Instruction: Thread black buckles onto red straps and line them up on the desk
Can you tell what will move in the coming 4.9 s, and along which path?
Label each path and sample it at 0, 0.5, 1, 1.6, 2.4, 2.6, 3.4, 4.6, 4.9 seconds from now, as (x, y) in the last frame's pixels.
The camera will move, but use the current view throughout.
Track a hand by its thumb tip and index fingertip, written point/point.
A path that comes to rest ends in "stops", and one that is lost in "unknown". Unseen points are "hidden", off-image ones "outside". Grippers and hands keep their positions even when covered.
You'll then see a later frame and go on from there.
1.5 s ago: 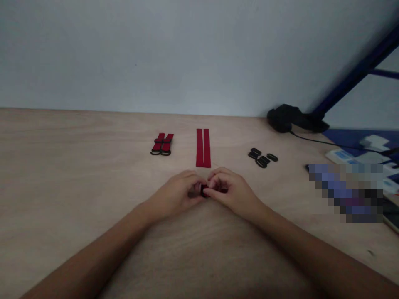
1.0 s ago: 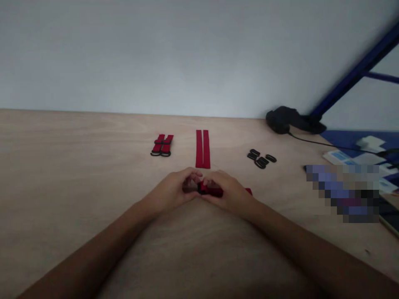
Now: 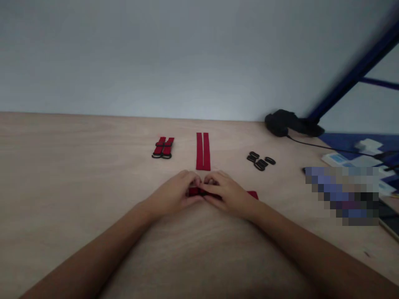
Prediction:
red strap: (209, 193) (207, 190) (205, 187) (204, 187) (210, 186) (204, 186) stops
black slider buckle: (201, 191) (199, 190) (193, 186) (194, 186) (190, 185) (190, 185) (190, 185) hidden hidden
black oval loop buckle: (254, 154) (254, 154) (254, 154) (254, 154) (254, 154) (254, 154) (254, 154) (255, 156) (245, 155)
left hand: (202, 198)/(200, 187) (199, 194)/(205, 187) (194, 191)/(195, 185) (195, 192)/(200, 182) (191, 189)/(195, 183) (191, 189)/(195, 183) (188, 187)/(193, 186) (193, 190)/(197, 188) (197, 188)/(202, 186)
right hand: (205, 196)/(195, 187) (209, 196)/(203, 189) (217, 190)/(210, 189) (216, 191)/(209, 189) (233, 171)/(232, 167) (217, 193)/(211, 185) (219, 191)/(210, 186) (255, 155)/(258, 156) (241, 154)/(245, 156)

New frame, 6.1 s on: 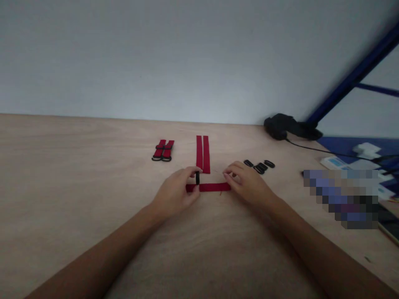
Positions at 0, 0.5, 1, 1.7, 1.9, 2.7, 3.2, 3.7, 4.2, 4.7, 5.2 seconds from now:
red strap: (201, 188) (211, 195) (198, 188) (193, 193) (192, 194) (195, 192) (195, 193) (195, 191) (196, 191) stops
black slider buckle: hidden (178, 177) hidden hidden hidden hidden (162, 193) (165, 190) (168, 186) (171, 183) (169, 182)
black oval loop buckle: (198, 178) (208, 199) (207, 196) (223, 177) (220, 177) (208, 188) (204, 184) (205, 186) (205, 187) (206, 189) (207, 190)
left hand: (196, 187)/(201, 171) (204, 209)/(215, 192) (201, 203)/(207, 179) (184, 188)/(183, 188) (202, 191)/(208, 183) (209, 193)/(212, 188) (202, 191)/(211, 178) (207, 194)/(214, 179) stops
right hand: (226, 174)/(222, 176) (221, 197)/(227, 198) (219, 197)/(210, 189) (225, 178)/(223, 178) (221, 177)/(223, 178) (212, 196)/(207, 186) (214, 189)/(221, 187) (211, 191)/(223, 189) (213, 185)/(211, 182) (210, 188)/(214, 177) (210, 189)/(213, 182)

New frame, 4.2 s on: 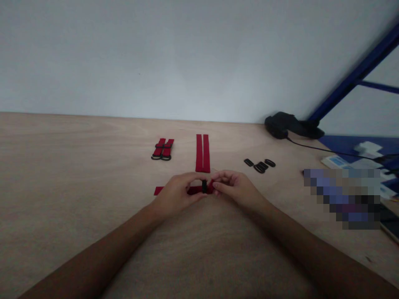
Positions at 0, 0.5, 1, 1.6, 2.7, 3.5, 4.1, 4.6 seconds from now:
red strap: (195, 190) (197, 189) (198, 190) (195, 174) (193, 169) (210, 189) (213, 192) (210, 196)
black slider buckle: (167, 185) (170, 182) (168, 181) (187, 165) (188, 162) (204, 195) (210, 202) hidden
black oval loop buckle: (204, 186) (205, 188) (207, 190) (206, 191) (209, 188) (225, 189) (229, 191) hidden
left hand: (206, 193)/(213, 178) (207, 196)/(216, 179) (206, 196)/(215, 179) (204, 196)/(213, 182) (206, 189)/(205, 183) (200, 181)/(199, 179) (205, 203)/(209, 191) (201, 200)/(204, 191)
right hand: (212, 184)/(210, 181) (210, 187)/(214, 176) (210, 188)/(213, 181) (209, 190)/(213, 188) (211, 198)/(202, 183) (221, 195)/(209, 186) (215, 195)/(207, 180) (204, 206)/(204, 196)

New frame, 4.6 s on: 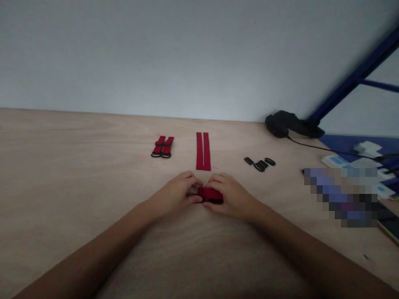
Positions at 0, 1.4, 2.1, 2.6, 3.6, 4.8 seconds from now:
black slider buckle: hidden hidden (218, 202) (208, 188) (205, 189) (209, 194)
left hand: (201, 197)/(204, 189) (207, 200)/(209, 190) (222, 213)/(207, 191) (212, 203)/(212, 178) (202, 197)/(209, 186) (208, 195)/(209, 192)
right hand: (204, 204)/(204, 194) (210, 191)/(206, 187) (215, 172)/(212, 175) (216, 181)/(208, 180) (214, 180)/(210, 178) (217, 192)/(215, 189)

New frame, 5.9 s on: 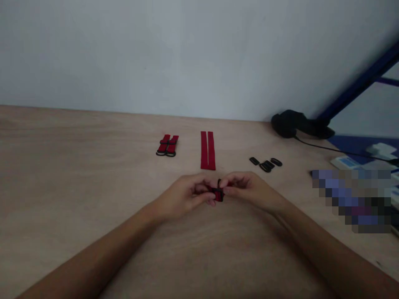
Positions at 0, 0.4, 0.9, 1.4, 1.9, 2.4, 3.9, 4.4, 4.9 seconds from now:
red strap: (217, 195) (215, 192) (216, 186) (213, 188) (212, 189) (215, 191) (215, 194) (213, 184) (214, 190)
black slider buckle: (216, 193) (215, 190) (213, 185) (214, 187) (214, 189) (215, 191) (213, 194) (214, 184) (214, 181)
left hand: (215, 197)/(218, 192) (215, 195)/(212, 188) (217, 193)/(213, 194) (211, 189)/(210, 195) (213, 185)/(213, 188) (213, 198)/(219, 185) (215, 201)/(227, 188) (216, 194)/(216, 178) (215, 189)/(215, 191)
right hand: (223, 191)/(220, 189) (221, 189)/(218, 187) (219, 187)/(216, 182) (216, 192)/(211, 187) (217, 189)/(217, 187) (219, 188)/(228, 196) (218, 192)/(222, 197) (219, 183)/(220, 185) (217, 187)/(220, 192)

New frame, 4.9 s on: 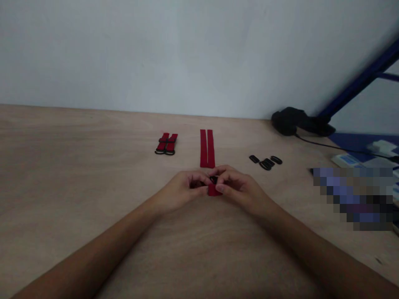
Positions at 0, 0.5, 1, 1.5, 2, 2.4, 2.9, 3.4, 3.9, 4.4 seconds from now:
red strap: (213, 189) (211, 186) (213, 188) (211, 185) (212, 187) (211, 184) (212, 191) (212, 188) (211, 198) (213, 192)
black slider buckle: (213, 179) (207, 185) (211, 188) (213, 186) (213, 187) (215, 185) (209, 191) (205, 189) (209, 191) (213, 192)
left hand: (214, 187)/(215, 190) (219, 197)/(222, 182) (207, 190)/(214, 182) (208, 189)/(216, 181) (213, 196)/(222, 182) (213, 188)/(209, 181) (211, 190)/(205, 192) (202, 189)/(207, 194) (206, 197)/(214, 204) (212, 192)/(204, 192)
right hand: (217, 185)/(220, 190) (217, 181)/(220, 189) (218, 184)/(223, 193) (217, 182)/(218, 190) (218, 184)/(219, 191) (218, 182)/(221, 189) (215, 188)/(217, 191) (212, 198)/(212, 187) (209, 203)/(209, 192) (209, 206)/(206, 190)

